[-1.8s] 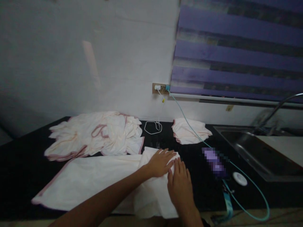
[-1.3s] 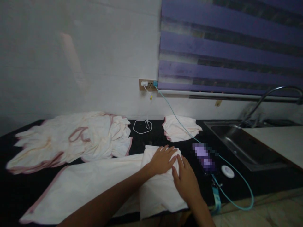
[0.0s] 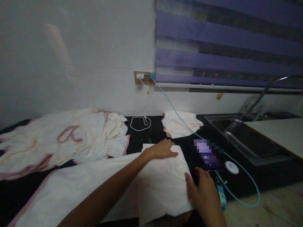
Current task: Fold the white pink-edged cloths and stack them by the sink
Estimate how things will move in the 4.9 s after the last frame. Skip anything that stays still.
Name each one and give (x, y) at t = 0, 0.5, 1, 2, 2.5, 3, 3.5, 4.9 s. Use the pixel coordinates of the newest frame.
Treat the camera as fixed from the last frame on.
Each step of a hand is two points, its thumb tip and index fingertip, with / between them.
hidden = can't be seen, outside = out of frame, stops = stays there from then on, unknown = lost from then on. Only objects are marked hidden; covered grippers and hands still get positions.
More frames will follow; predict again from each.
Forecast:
white pink-edged cloth: (116, 186) (120, 189) (137, 190) (131, 198) (127, 194) (134, 192) (131, 190) (136, 193)
left hand: (178, 155)/(176, 148) (173, 160)/(179, 149) (183, 155)/(187, 150) (129, 155)/(138, 154) (118, 157)/(130, 149) (130, 184)/(138, 166) (70, 200)/(69, 205) (104, 212)/(116, 183)
right hand: (189, 173)/(194, 168) (186, 185)/(188, 185) (203, 175)/(214, 173) (129, 200)/(122, 197) (116, 206)/(114, 191) (141, 179)/(140, 162) (130, 188)/(129, 169) (119, 211)/(116, 185)

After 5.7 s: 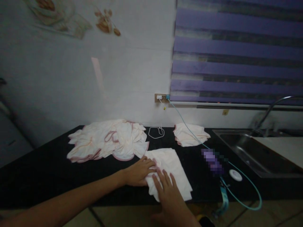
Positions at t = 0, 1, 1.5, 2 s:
white pink-edged cloth: (168, 173) (171, 186) (169, 188) (168, 193)
left hand: (151, 185)/(160, 173) (159, 220)/(172, 193) (154, 200)/(159, 181) (159, 170)/(163, 170)
right hand: (152, 219)/(152, 176) (172, 199)/(162, 187) (175, 195)/(170, 189) (178, 170)/(175, 170)

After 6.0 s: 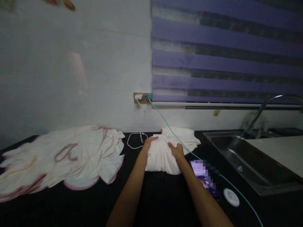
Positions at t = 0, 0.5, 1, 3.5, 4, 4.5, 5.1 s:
white pink-edged cloth: (162, 155) (176, 135) (178, 139) stops
left hand: (159, 138)/(158, 138) (170, 125)/(165, 121) (177, 137)/(175, 131) (158, 134)/(158, 135) (151, 155)/(144, 162) (151, 156)/(144, 161) (121, 152)/(110, 146)

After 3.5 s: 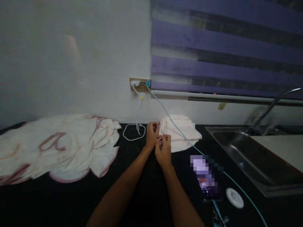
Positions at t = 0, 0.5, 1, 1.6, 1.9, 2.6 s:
left hand: (156, 126)/(156, 127) (147, 149)/(138, 155) (147, 150)/(139, 155) (114, 144)/(103, 136) (101, 138)/(85, 134) (88, 140)/(82, 137)
right hand: (159, 141)/(157, 138) (153, 142)/(158, 152) (148, 148)/(155, 156) (143, 158)/(148, 148) stops

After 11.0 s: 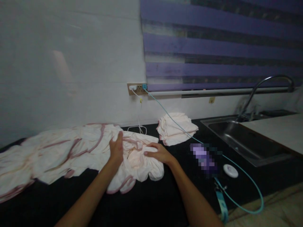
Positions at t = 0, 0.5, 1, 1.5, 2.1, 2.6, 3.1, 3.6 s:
white pink-edged cloth: (127, 158) (118, 149) (118, 149) (118, 151) (118, 150) (121, 151) (125, 154) (123, 158)
left hand: (123, 131)/(123, 134) (104, 137)/(91, 135) (100, 133)/(81, 129) (161, 153)/(158, 146) (154, 147)/(152, 145) (166, 174)/(169, 172) (173, 205)/(174, 211) outside/(184, 224)
right hand: (144, 154)/(145, 149) (157, 140)/(156, 138) (161, 139)/(166, 135) (161, 141)/(163, 133) (163, 137)/(162, 136) (159, 149)/(157, 140) unknown

